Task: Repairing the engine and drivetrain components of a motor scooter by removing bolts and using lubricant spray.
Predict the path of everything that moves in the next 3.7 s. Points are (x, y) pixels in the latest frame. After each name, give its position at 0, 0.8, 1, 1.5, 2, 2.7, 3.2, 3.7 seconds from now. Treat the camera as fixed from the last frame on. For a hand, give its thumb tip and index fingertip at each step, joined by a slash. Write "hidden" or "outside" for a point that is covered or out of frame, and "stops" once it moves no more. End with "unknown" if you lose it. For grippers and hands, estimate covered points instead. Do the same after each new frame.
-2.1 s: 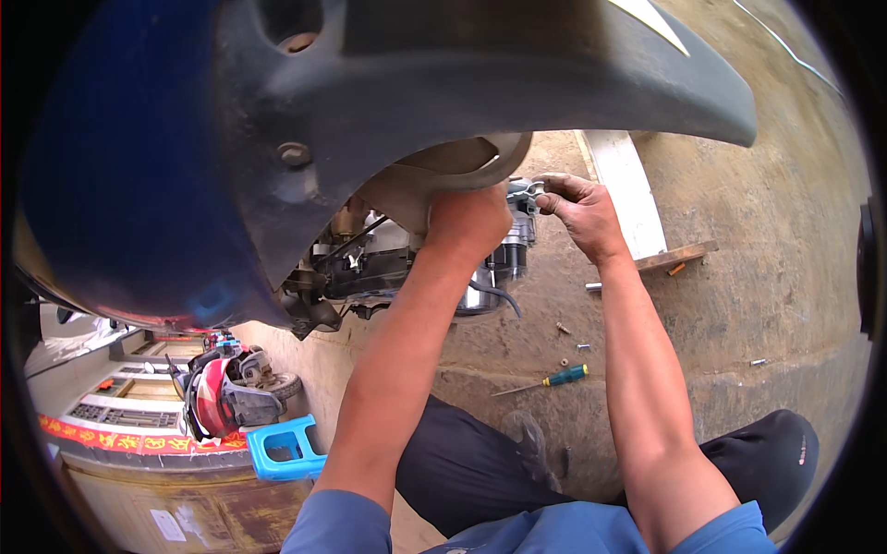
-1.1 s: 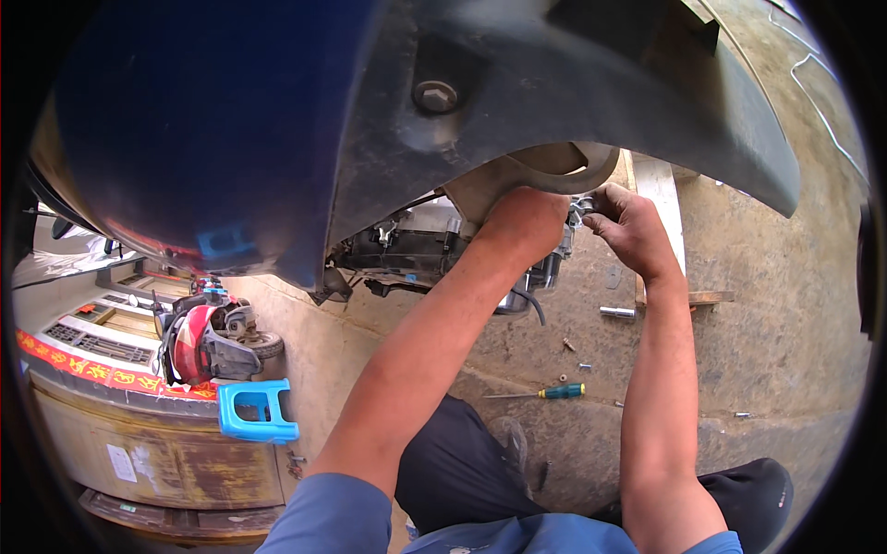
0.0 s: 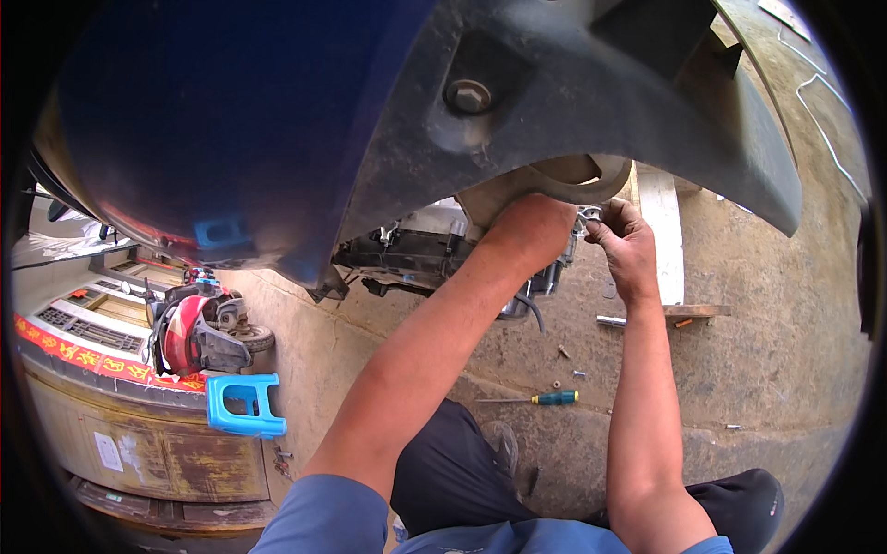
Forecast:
small metal nut: hidden hidden hidden hidden (647, 350) (625, 347) (579, 208) (579, 203)
left hand: (555, 215)/(555, 219) (543, 207)/(555, 186) (538, 208)/(553, 180) (558, 210)/(560, 177) (567, 206)/(559, 190) (572, 207)/(563, 199) (564, 209)/(555, 199) (564, 208)/(556, 204)
right hand: (592, 221)/(595, 203) (579, 214)/(572, 190) (566, 207)/(564, 187) (572, 215)/(559, 188) (642, 215)/(626, 201) (616, 355)/(620, 347) (586, 206)/(587, 194) (585, 204)/(585, 195)

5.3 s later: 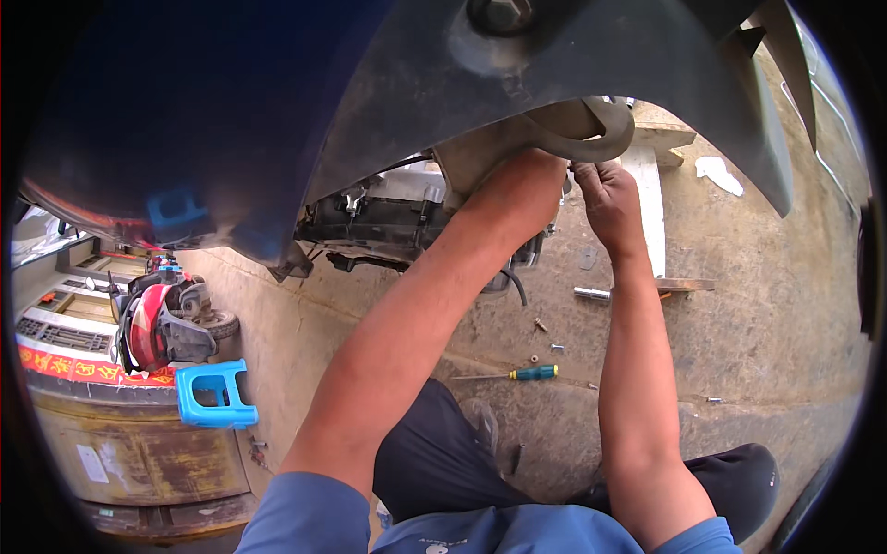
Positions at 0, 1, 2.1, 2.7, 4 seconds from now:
left hand: (555, 179)/(543, 172) (540, 180)/(545, 174) (554, 173)/(543, 166) (556, 180)/(548, 164) (549, 198)/(566, 171)
right hand: (570, 156)/(570, 163) (574, 153)/(579, 178) (572, 154)/(572, 173) (600, 146)/(581, 172) (571, 175)/(562, 163)

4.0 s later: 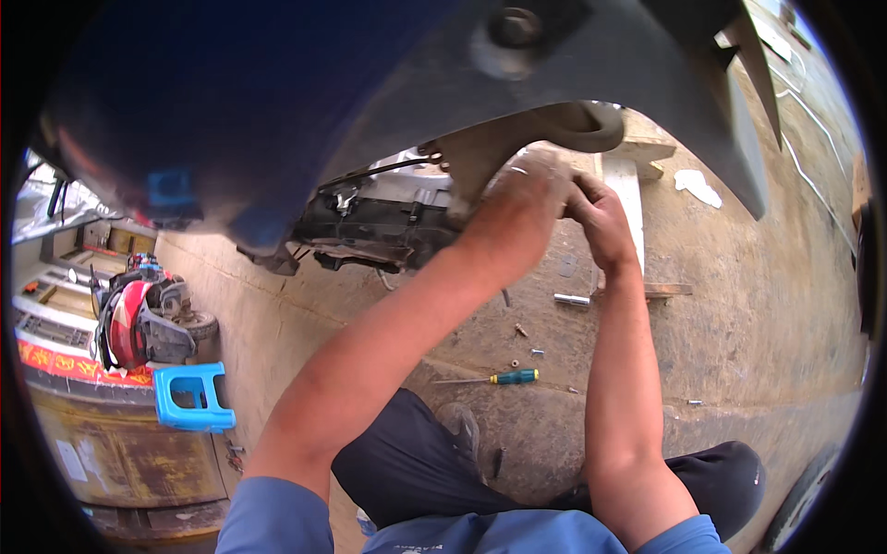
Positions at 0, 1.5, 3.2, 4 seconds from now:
left hand: (543, 204)/(560, 178) (421, 352)/(420, 349) (726, 461)/(708, 451) (796, 445)/(769, 448)
right hand: (564, 184)/(555, 172) (755, 349)/(761, 323) outside unknown

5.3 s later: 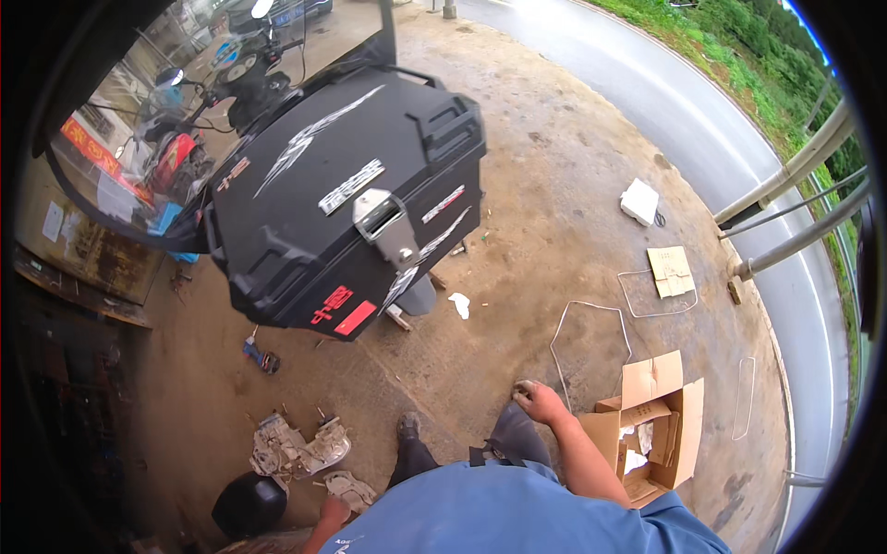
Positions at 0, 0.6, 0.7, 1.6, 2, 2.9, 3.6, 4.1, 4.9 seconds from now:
yellow lubricant spray can with red straw: hidden (371, 163) (371, 163) (371, 163) (371, 163) (371, 163) (390, 141) (422, 42) (537, 260)
left hand: (346, 506)/(345, 506) (435, 423)/(429, 431) (442, 414)/(436, 422) (520, 236)/(527, 246) (424, 155)/(420, 158) (377, 161)/(344, 160) (372, 160)/(345, 163) (471, 138)/(461, 147) (649, 215)/(646, 214)
right hand: (515, 397)/(517, 388) (618, 311)/(619, 309) (616, 304)/(615, 302) (608, 118)/(607, 121) (510, 77)/(507, 78) (377, 161)/(360, 165) (390, 134)/(381, 135) (429, 26)/(397, 43) (549, 260)/(518, 283)

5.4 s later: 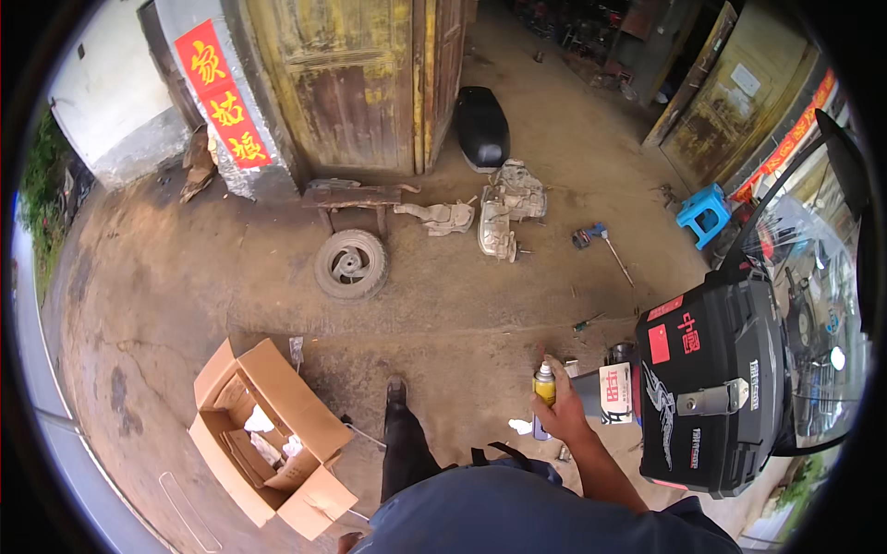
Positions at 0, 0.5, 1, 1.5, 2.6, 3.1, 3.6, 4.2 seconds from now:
yellow lubricant spray can with red straw: (543, 396) (573, 298) (660, 218) (672, 263) (628, 316) (617, 328) (605, 347) (605, 351)
left hand: (351, 520)/(354, 518) (312, 238)/(316, 240) (476, 206)/(467, 209) (655, 259)/(650, 262) (600, 314)/(602, 316) (613, 321)/(613, 322) (623, 309)/(624, 310) (623, 302)/(623, 305)
right hand: (530, 398)/(547, 362) (564, 302)/(592, 288) (644, 224)/(673, 227) (660, 263)/(678, 274) (622, 311)/(637, 323) (609, 326)/(624, 335) (599, 348)/(609, 357) (601, 350)/(609, 360)

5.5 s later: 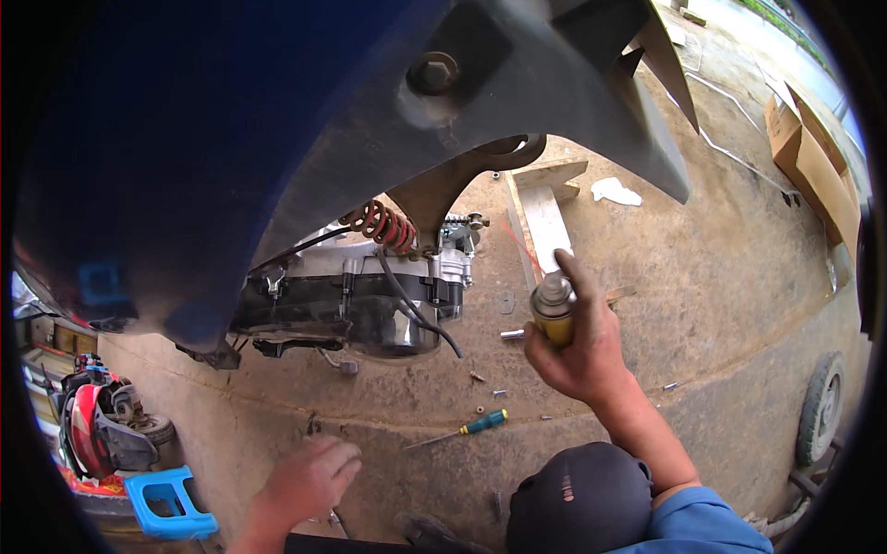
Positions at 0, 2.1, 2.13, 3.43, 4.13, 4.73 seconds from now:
yellow lubricant spray can with red straw: (553, 313) (649, 365) stops
left hand: (358, 470)/(354, 459) (372, 239)/(377, 218) (373, 239)/(378, 218) (456, 232)/(462, 213) (475, 241)/(473, 219) (473, 242)/(473, 225)
right hand: (533, 330)/(549, 259) (481, 231)/(477, 215) (480, 229)/(476, 214) (468, 224)/(470, 211) (496, 230)/(503, 220) (646, 256)/(672, 235)

